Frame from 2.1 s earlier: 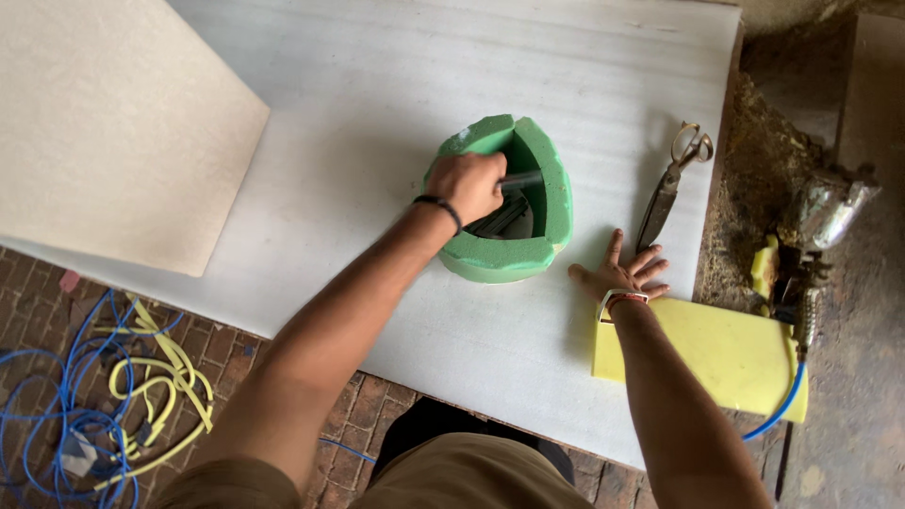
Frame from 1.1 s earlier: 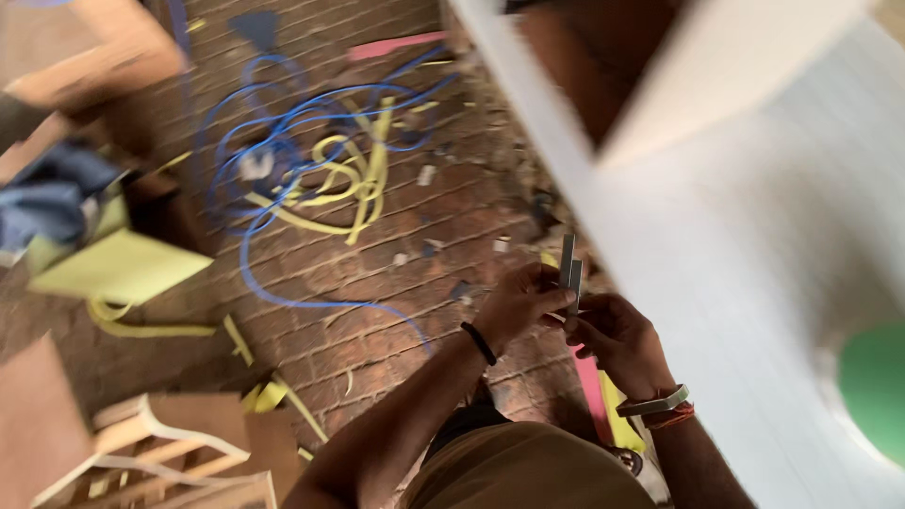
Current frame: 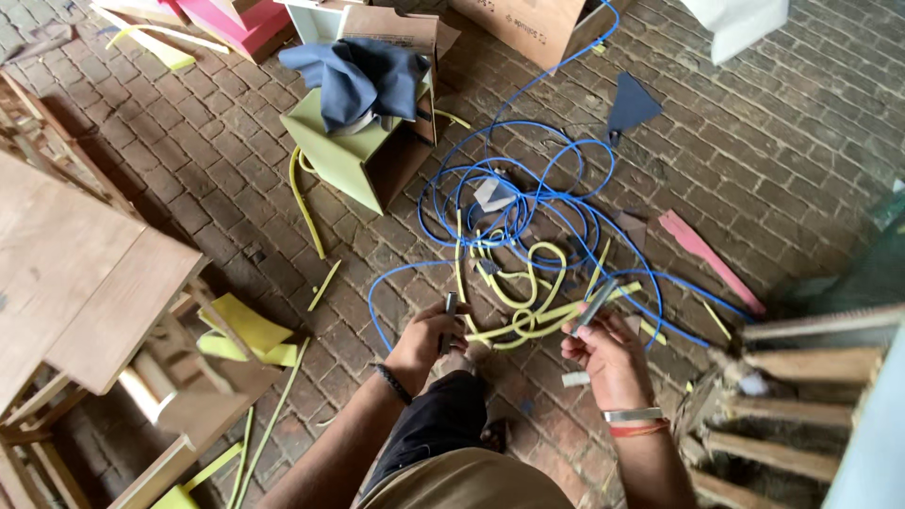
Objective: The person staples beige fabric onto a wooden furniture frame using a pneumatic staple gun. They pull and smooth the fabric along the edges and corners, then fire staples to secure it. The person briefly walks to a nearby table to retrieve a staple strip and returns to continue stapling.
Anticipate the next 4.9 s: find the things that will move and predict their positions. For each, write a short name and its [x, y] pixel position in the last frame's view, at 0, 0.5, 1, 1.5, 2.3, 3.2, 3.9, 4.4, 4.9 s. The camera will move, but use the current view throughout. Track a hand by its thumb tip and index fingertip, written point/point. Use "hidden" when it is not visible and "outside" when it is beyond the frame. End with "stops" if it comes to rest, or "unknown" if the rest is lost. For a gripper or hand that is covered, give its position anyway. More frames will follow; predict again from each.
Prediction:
metal staple strip: [448, 318] [471, 115] outside outside outside outside outside outside outside
metal staple strip: [595, 304] [578, 82] outside outside outside outside stops
blue air hose: [523, 198] [523, 198] [523, 198] [523, 198] [523, 198] outside outside outside outside
left hand: [456, 323]/[470, 312] [472, 116]/[474, 115] outside outside outside outside outside outside outside
right hand: [587, 331]/[584, 308] [578, 118]/[576, 113] outside/[574, 8] outside outside outside outside outside outside

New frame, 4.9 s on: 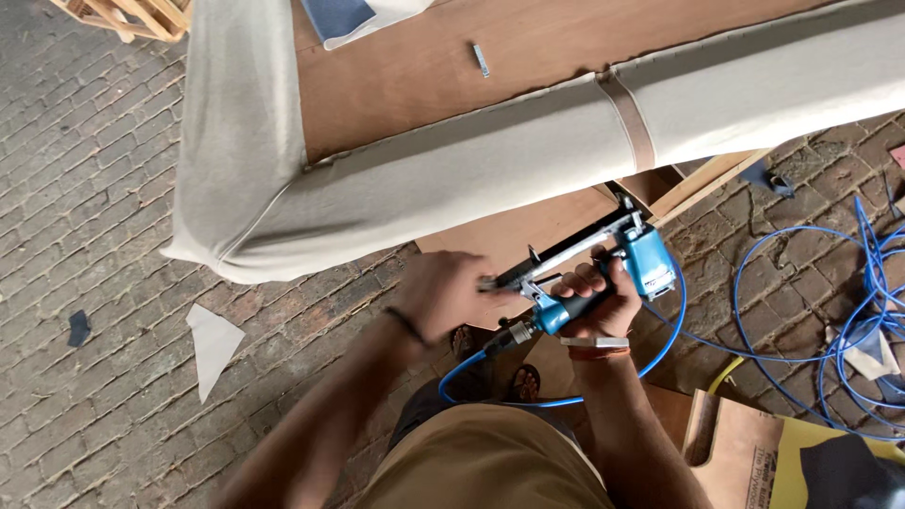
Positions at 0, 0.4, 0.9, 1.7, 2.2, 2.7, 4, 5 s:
blue pneumatic staple gun: [594, 271] [506, 285] [324, 309] [370, 338] [301, 313] [298, 302] [378, 342] [426, 387]
metal staple strip: [411, 247] [425, 234] [325, 278] hidden hidden hidden hidden hidden
blue air hose: [665, 346] [608, 342] [485, 348] [488, 380] [471, 360] [468, 370] [512, 405] [544, 422]
left hand: [507, 303]/[477, 285] [405, 216]/[422, 209] [320, 289]/[324, 271] [347, 316]/[377, 342] [278, 303]/[310, 331] [276, 290]/[308, 311] [350, 288]/[364, 299] [382, 311]/[378, 307]
right hand: [619, 262]/[600, 255] [541, 274]/[518, 264] [379, 304]/[371, 282] [404, 333]/[392, 314] [317, 306]/[316, 294] [297, 301]/[302, 290] [380, 335]/[384, 318] [426, 372]/[430, 360]

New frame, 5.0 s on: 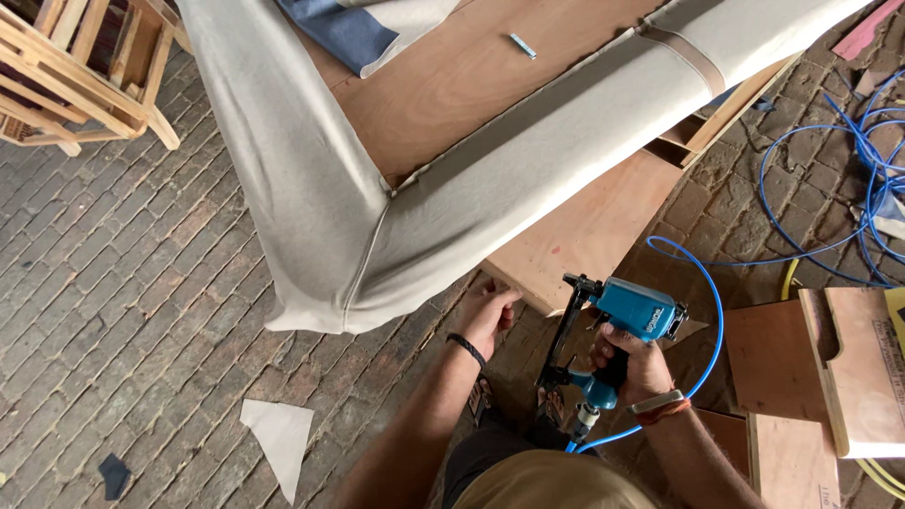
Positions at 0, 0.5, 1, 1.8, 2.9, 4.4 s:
blue pneumatic staple gun: [608, 342] [604, 319] [609, 317] [562, 234] stops
blue air hose: [718, 339] [773, 345] [903, 285] [655, 242] [636, 247] [636, 247]
left hand: [518, 293]/[510, 292] [526, 298]/[516, 303] [538, 276]/[535, 282] [485, 188]/[474, 152] [507, 200]/[513, 162] [505, 198]/[524, 160]
right hand: [605, 327]/[593, 319] [590, 325]/[602, 315] [614, 339]/[601, 300] [554, 245]/[541, 224] [553, 197]/[533, 171] [491, 188]/[483, 195]

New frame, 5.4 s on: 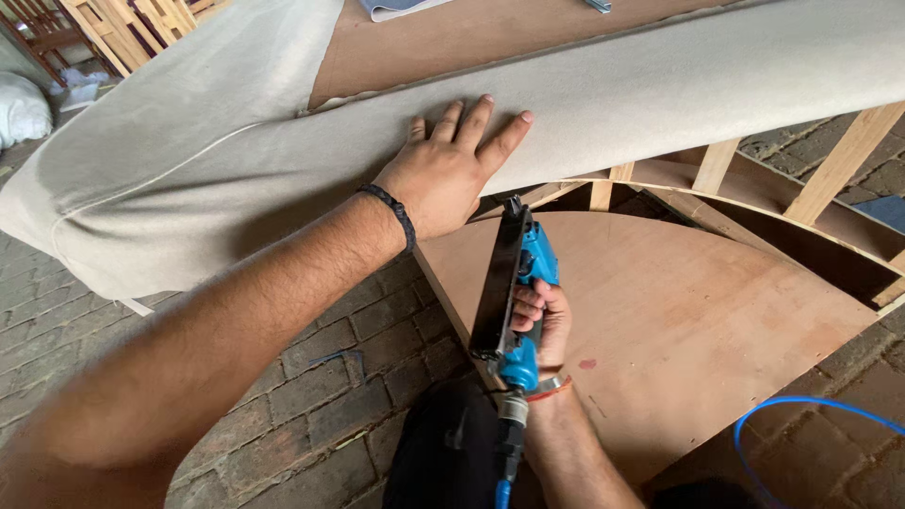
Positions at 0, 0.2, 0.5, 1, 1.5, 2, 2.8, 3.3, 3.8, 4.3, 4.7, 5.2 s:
blue pneumatic staple gun: [518, 290] [493, 282] [503, 282] [559, 273] [560, 262] [508, 296] [517, 326] [517, 326] [517, 326] [517, 326] [558, 332] [316, 317]
beige upholstery fabric: [452, 148] [446, 145] [450, 141] [473, 145] [462, 139] [460, 140] [370, 159] [350, 178] [349, 186] [375, 161] [382, 157] [352, 150]
blue air hose: [799, 400] [804, 380] [801, 379] [829, 382] [827, 390] [769, 385] hidden hidden hidden hidden [709, 475] hidden
left hand: [470, 183]/[525, 114] [468, 183]/[525, 115] [467, 200]/[521, 117] [544, 174]/[613, 111] [512, 186]/[604, 110] [446, 133]/[448, 94] [246, 157]/[262, 126] [305, 187]/[322, 142] [293, 233]/[297, 167] [255, 210]/[259, 161] [239, 221]/[239, 165] [247, 197]/[251, 155]
right hand: [541, 276]/[544, 297] [515, 270]/[519, 290] [529, 273]/[516, 272] [585, 265]/[584, 283] [584, 248]/[585, 270] [504, 276]/[502, 287] [269, 241]/[249, 270] [275, 290]/[284, 332] [318, 280]/[309, 286] [329, 244]/[326, 251] [552, 372]/[579, 325] [372, 309]/[365, 310]

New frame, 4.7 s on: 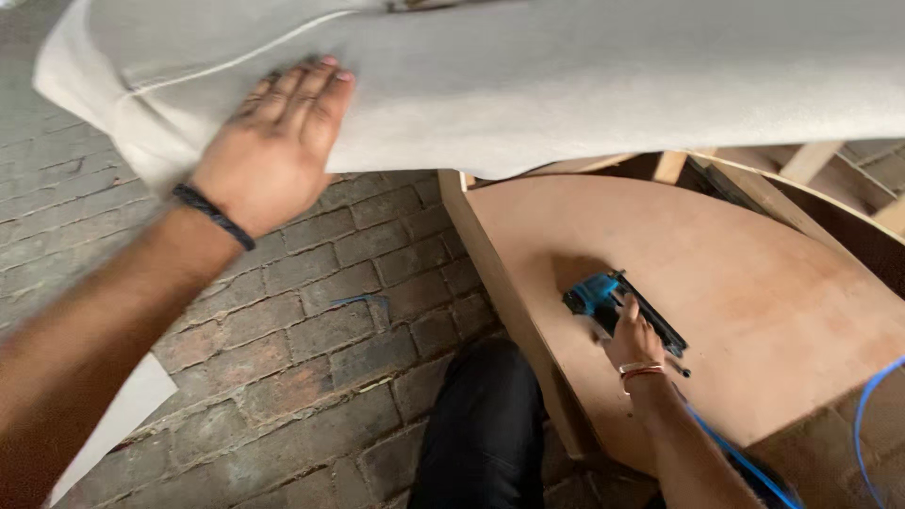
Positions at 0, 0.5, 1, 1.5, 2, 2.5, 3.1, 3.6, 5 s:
blue pneumatic staple gun: [619, 311] [421, 283] [349, 245] [522, 276] [633, 303] [633, 303] [633, 303] [633, 303] [540, 251]
beige upholstery fabric: [509, 92] [474, 77] [464, 79] [489, 80] [522, 79] [521, 82] [505, 96] [540, 80] [544, 81]
blue air hose: [749, 467] hidden hidden hidden hidden hidden hidden [713, 411] [484, 465]
left hand: [319, 149]/[332, 76] [329, 120]/[345, 64] [336, 118]/[348, 64] [369, 176]/[357, 70] [466, 74]/[476, 21] [512, 135]/[550, 65] [433, 93]/[434, 28] [531, 185]/[588, 111] [499, 133]/[587, 98]
right hand: [596, 346]/[631, 303] [455, 272]/[444, 271] [392, 249]/[398, 275] [512, 280]/[513, 265] [513, 227]/[516, 189] [508, 206]/[502, 174] [512, 207]/[506, 177] [488, 176]/[486, 170] [566, 254]/[558, 281]

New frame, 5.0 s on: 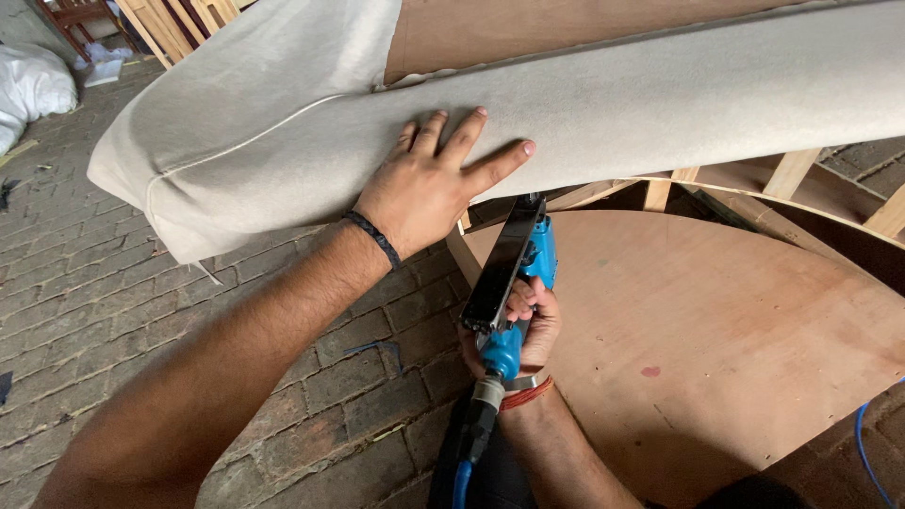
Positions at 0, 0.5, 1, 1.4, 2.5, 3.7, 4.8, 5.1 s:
blue pneumatic staple gun: [513, 280] [469, 282] [405, 293] [372, 283] [744, 371] [395, 91] [328, 72] [328, 72]
beige upholstery fabric: [495, 134] [489, 130] [467, 133] [453, 130] [512, 136] [360, 198] [301, 211] [281, 177]
blue air hose: [464, 484] [445, 486] [402, 493] [382, 485] outside [610, 128] [479, 201] hidden
left hand: [465, 180]/[530, 144] [459, 172]/[532, 137] [351, 218]/[382, 146] [323, 204]/[380, 144] [751, 166]/[860, 104] [307, 245]/[320, 195] [271, 229]/[325, 186] [249, 237]/[301, 182]
right hand: [538, 282]/[534, 307] [488, 273]/[495, 302] [430, 283]/[438, 309] [396, 270]/[408, 293] [760, 402]/[718, 336] [422, 172]/[411, 113] [218, 292]/[251, 288] [217, 282]/[271, 262]

